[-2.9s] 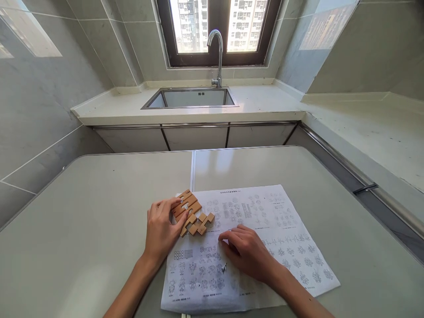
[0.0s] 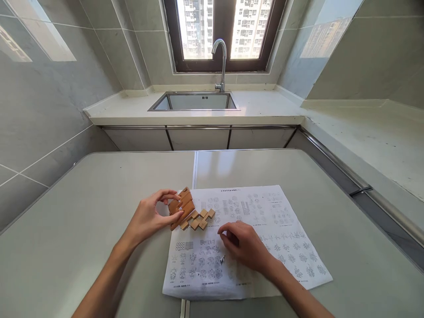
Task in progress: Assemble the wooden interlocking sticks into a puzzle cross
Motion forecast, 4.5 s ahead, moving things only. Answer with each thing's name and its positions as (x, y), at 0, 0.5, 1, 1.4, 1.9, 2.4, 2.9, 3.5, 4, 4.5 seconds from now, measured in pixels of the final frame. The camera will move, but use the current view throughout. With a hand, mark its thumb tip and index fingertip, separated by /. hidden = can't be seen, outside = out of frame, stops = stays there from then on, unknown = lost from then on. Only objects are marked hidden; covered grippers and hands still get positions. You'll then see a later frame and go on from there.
flat notched wooden slat: (185, 213) (228, 224) (230, 222) (228, 215) (235, 221) stops
flat slotted wooden slat: (183, 202) (241, 219) (241, 235) (239, 237) (243, 208) (241, 208) (241, 211) (242, 219) (235, 216) (229, 223)
flat notched wooden slat: (182, 195) (245, 223) (248, 213) (246, 210) (258, 202) (257, 208) (258, 207) (249, 211) (247, 216) hidden
left hand: (182, 210)/(177, 195) (236, 230)/(236, 214) (232, 221)/(231, 221) (229, 220)/(234, 220) (228, 220)/(226, 235) (230, 220)/(227, 235) (229, 220)/(227, 234) (227, 220)/(228, 231) (225, 219)/(226, 232) (228, 223)/(230, 236)
right hand: (224, 234)/(220, 237) (235, 226)/(219, 218) (237, 210)/(224, 215) (239, 207)/(224, 210) (251, 200)/(243, 201) (250, 207)/(241, 203) (256, 204)/(245, 201) (242, 210)/(231, 209) (237, 217)/(230, 219) (232, 229)/(225, 208)

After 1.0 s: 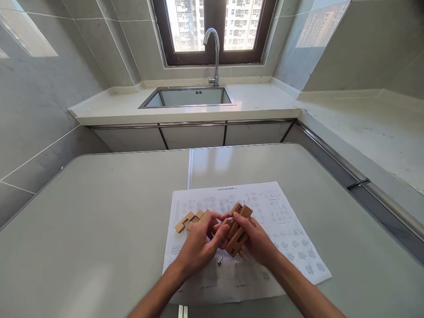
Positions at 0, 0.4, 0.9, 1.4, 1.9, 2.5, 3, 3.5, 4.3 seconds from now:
flat notched wooden slat: (225, 225) (224, 218) (231, 224) (230, 223) (230, 224) (230, 228) (228, 230) (229, 227) (233, 229)
flat slotted wooden slat: (237, 239) (236, 241) (240, 211) (238, 211) (238, 214) (239, 221) (232, 220) (226, 227) (227, 224)
flat notched wooden slat: (244, 216) (243, 213) (255, 204) (255, 212) (258, 209) (248, 214) (246, 220) hidden hidden
left hand: (228, 224)/(228, 223) (225, 222)/(230, 222) (224, 223)/(222, 238) (226, 223)/(224, 238) (225, 222)/(223, 236) (223, 223)/(224, 234) (221, 222)/(222, 234) (224, 226)/(227, 239) (227, 233)/(228, 244)
right hand: (233, 212)/(220, 217) (235, 208)/(220, 211) (248, 200)/(239, 201) (247, 208)/(237, 204) (252, 205)/(241, 202) (239, 211)/(228, 210) (233, 219)/(226, 221) (228, 233)/(221, 209) (226, 233)/(219, 215)

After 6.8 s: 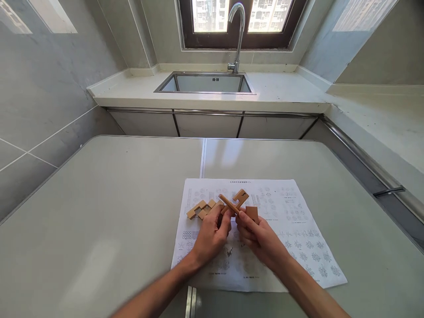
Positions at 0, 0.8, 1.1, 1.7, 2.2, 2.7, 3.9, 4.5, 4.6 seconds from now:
flat notched wooden slat: (232, 205) (235, 204) (236, 204) (234, 203) (238, 207) (244, 213) (249, 244) stops
flat slotted wooden slat: (231, 206) (231, 207) (231, 207) (232, 206) (237, 210) (242, 215) (237, 233) stops
flat notched wooden slat: (252, 215) (254, 217) (254, 216) (267, 215) (277, 214) (285, 198) (254, 221) (254, 222) (255, 224)
left hand: (233, 211)/(231, 221) (234, 211)/(240, 211) (235, 213)/(240, 211) (230, 209)/(231, 221) (236, 214)/(238, 223) (241, 219)/(241, 228) (240, 217)/(237, 230) (241, 219)/(238, 232) (242, 221)/(241, 232)
right hand: (241, 212)/(243, 221) (242, 215)/(231, 212) (243, 214)/(235, 222) (260, 199)/(246, 205) (274, 191)/(267, 201) (287, 190)/(289, 193) (264, 214)/(250, 215) (263, 214)/(253, 219) (263, 215)/(253, 220)

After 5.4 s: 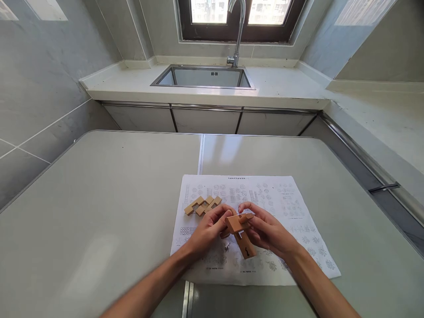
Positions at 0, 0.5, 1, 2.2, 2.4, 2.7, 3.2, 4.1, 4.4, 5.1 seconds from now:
flat notched wooden slat: (243, 242) (238, 239) (236, 234) (237, 237) (235, 234) (232, 237) (248, 195) (290, 183) stops
flat slotted wooden slat: (226, 231) hidden hidden hidden (223, 225) (222, 225) (249, 196) (292, 185) stops
flat notched wooden slat: (239, 223) (236, 223) (235, 219) (233, 219) (233, 220) (233, 221) (251, 195) (290, 181) stops
left hand: (235, 212)/(232, 224) (230, 208)/(230, 222) (228, 207)/(233, 216) (226, 204)/(230, 217) (224, 202)/(229, 214) (227, 202)/(230, 213) (226, 201)/(228, 207) (233, 212)/(234, 219) (202, 188)/(205, 191) (202, 220)/(202, 205)
right hand: (246, 214)/(239, 214) (245, 215)/(243, 218) (241, 212)/(237, 216) (233, 215)/(229, 222) (235, 218)/(232, 226) (236, 223)/(234, 233) (254, 201)/(254, 212) (288, 185)/(288, 187) (280, 186)/(278, 189) (236, 211)/(236, 211)

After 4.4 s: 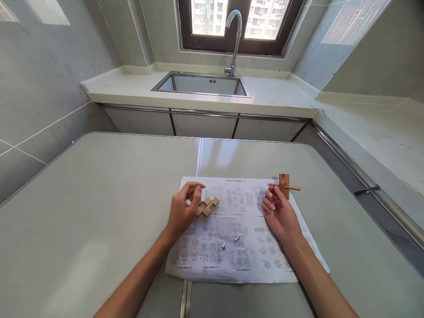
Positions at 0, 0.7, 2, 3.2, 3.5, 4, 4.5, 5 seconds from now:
pair of thick notched wooden sticks: (202, 206) (201, 211) (219, 211) (219, 212) (219, 214) (219, 214) (220, 216) (219, 217)
thick notched wooden stick: (211, 207) (213, 209) (245, 219) (227, 214) (226, 213) (220, 214) stops
left hand: (201, 188)/(204, 192) (200, 220)/(200, 205) (223, 231)/(218, 201) (226, 232)/(220, 204) (226, 232)/(222, 205) (226, 232)/(221, 206) (227, 240)/(222, 210) (217, 214)/(221, 214)
right hand: (274, 187)/(273, 190) (233, 211)/(234, 211) (242, 199)/(243, 212) (229, 218)/(227, 210) (232, 215)/(224, 207) (233, 218)/(224, 209) (231, 219)/(225, 211) (229, 222)/(223, 215)

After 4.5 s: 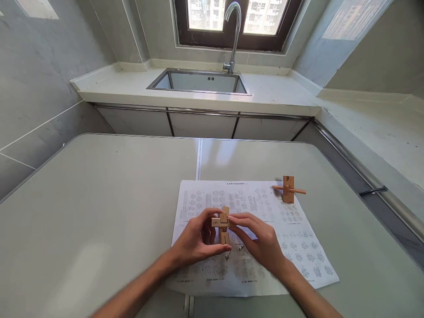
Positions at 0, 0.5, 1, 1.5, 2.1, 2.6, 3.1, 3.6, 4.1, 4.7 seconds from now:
pair of thick notched wooden sticks: (224, 226) (223, 228) (224, 228) (223, 230) (223, 230) (224, 228) (221, 220) (224, 228) (228, 237) (227, 239)
thick notched wooden stick: (223, 222) (224, 224) (222, 225) (221, 226) (221, 228) (222, 221) (217, 212) (223, 220) (228, 231) (226, 233)
left hand: (232, 251)/(225, 217) (221, 223)/(224, 222) (222, 222)/(223, 221) (224, 224)/(221, 225) (223, 226)/(218, 230) (231, 248)/(223, 219) (226, 234)/(215, 208) (229, 243)/(224, 214) (231, 251)/(232, 225) (231, 253)/(231, 225)
right hand: (235, 227)/(229, 220) (233, 230)/(227, 224) (235, 228)/(226, 221) (235, 230)/(225, 223) (233, 230)/(225, 224) (233, 227)/(227, 215) (227, 229)/(227, 208) (234, 233)/(221, 223) (230, 246)/(223, 223) (233, 232)/(241, 246)

